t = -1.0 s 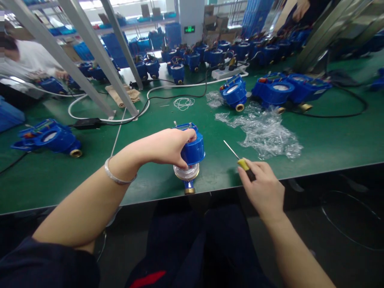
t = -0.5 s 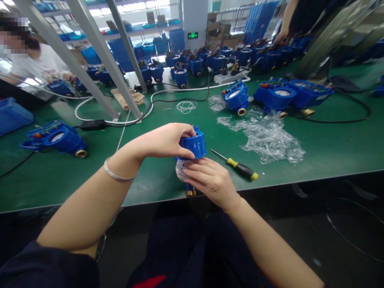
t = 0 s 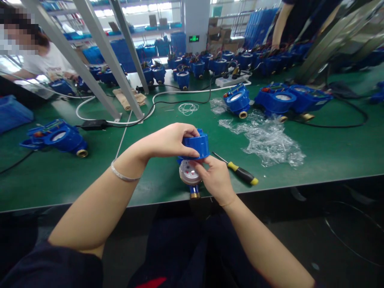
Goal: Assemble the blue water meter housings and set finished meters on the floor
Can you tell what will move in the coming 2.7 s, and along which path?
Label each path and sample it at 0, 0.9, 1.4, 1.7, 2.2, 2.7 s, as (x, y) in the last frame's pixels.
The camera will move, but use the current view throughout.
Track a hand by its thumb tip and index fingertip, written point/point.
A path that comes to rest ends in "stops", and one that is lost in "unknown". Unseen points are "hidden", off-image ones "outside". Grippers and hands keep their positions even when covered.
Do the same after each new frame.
clear plastic film: (193, 166) (214, 151) (260, 144) hidden hidden hidden
left hand: (199, 156)/(198, 142) (199, 157)/(199, 143) (191, 167)/(194, 154) (191, 180)/(202, 172) (194, 181)/(187, 153) (200, 182)/(174, 159)
right hand: (192, 161)/(190, 162) (218, 139)/(217, 145) (257, 146)/(257, 143) (274, 148)/(281, 137) (198, 157)/(205, 143) (201, 157)/(205, 148)

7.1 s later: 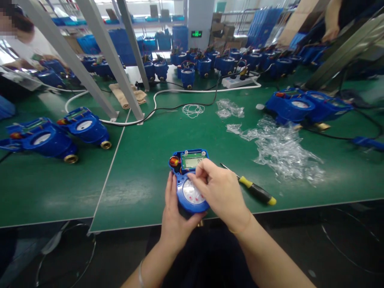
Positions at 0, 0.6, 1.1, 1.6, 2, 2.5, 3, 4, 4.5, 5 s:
yellow and black screwdriver: (251, 186) (251, 186) (244, 181) (256, 200) (247, 230) (240, 234) (260, 243) (244, 255) (265, 200) (288, 195)
blue water meter: (190, 182) (193, 183) (191, 183) (195, 183) (197, 180) (198, 181) (198, 181) (200, 180) stops
left hand: (200, 207)/(174, 176) (202, 208)/(173, 176) (203, 213)/(165, 179) (186, 208)/(201, 198) (187, 193)/(187, 177) (186, 190)/(189, 175) (186, 191)/(189, 174) (195, 194)/(196, 172) (195, 190)/(198, 171) (198, 187)/(207, 156)
right hand: (191, 175)/(198, 179) (238, 171)/(246, 169) (242, 187)/(246, 176) (255, 208)/(250, 196) (246, 236)/(238, 222) (235, 237)/(226, 225) (245, 240)/(244, 226) (232, 249)/(232, 238) (254, 201)/(254, 190) (199, 206)/(205, 185)

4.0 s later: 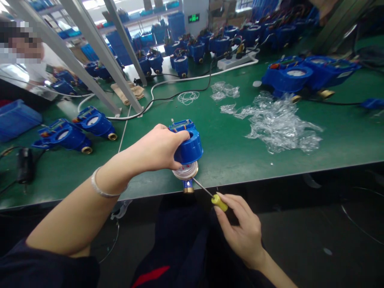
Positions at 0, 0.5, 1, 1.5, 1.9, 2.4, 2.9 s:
yellow and black screwdriver: (217, 200) (243, 163) (240, 143) stops
left hand: (183, 164)/(184, 146) (180, 159)/(183, 144) (182, 155)/(190, 131) (180, 155)/(191, 131) (182, 155)/(191, 130) stops
right hand: (217, 207)/(215, 196) (240, 168)/(240, 159) (186, 172)/(191, 156) (186, 161)/(186, 164) (187, 157)/(189, 151) (177, 158)/(179, 158) (183, 150)/(185, 153)

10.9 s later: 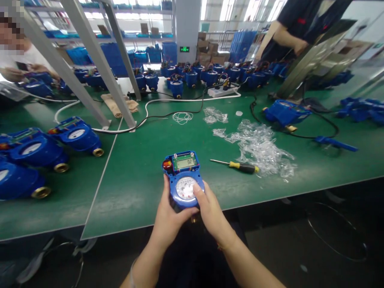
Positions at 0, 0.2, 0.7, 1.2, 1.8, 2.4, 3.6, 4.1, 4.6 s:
right hand: (194, 186)/(190, 180) (208, 177)/(207, 166) (186, 178)/(191, 180) (190, 177)/(192, 177) (185, 177)/(191, 177) (185, 177)/(193, 179) (184, 177)/(188, 179) (194, 176)/(193, 179) (239, 169)/(242, 159)

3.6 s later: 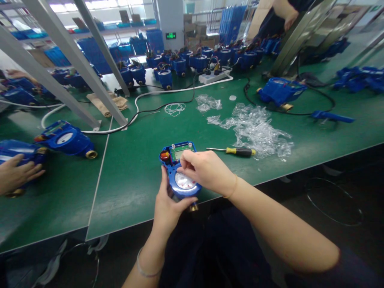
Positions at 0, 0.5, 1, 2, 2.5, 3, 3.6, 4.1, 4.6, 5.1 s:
yellow and black screwdriver: (234, 151) (234, 151) (234, 151) (266, 152) (233, 203) (218, 203) (215, 206) (215, 206) (219, 207) (229, 201)
blue water meter: (181, 170) (181, 170) (182, 173) (182, 170) (185, 168) (189, 168) stops
left hand: (195, 194)/(162, 166) (196, 195)/(162, 166) (195, 196)/(168, 173) (183, 199)/(188, 181) (182, 188)/(178, 170) (182, 179)/(181, 165) stops
right hand: (180, 168)/(184, 169) (189, 165)/(188, 168) (236, 154)/(238, 143) (257, 159)/(262, 148) (234, 211)/(230, 203) (224, 214)/(217, 206) (223, 210)/(217, 221) (223, 209)/(218, 221) (227, 209)/(220, 218) (234, 204)/(225, 203)

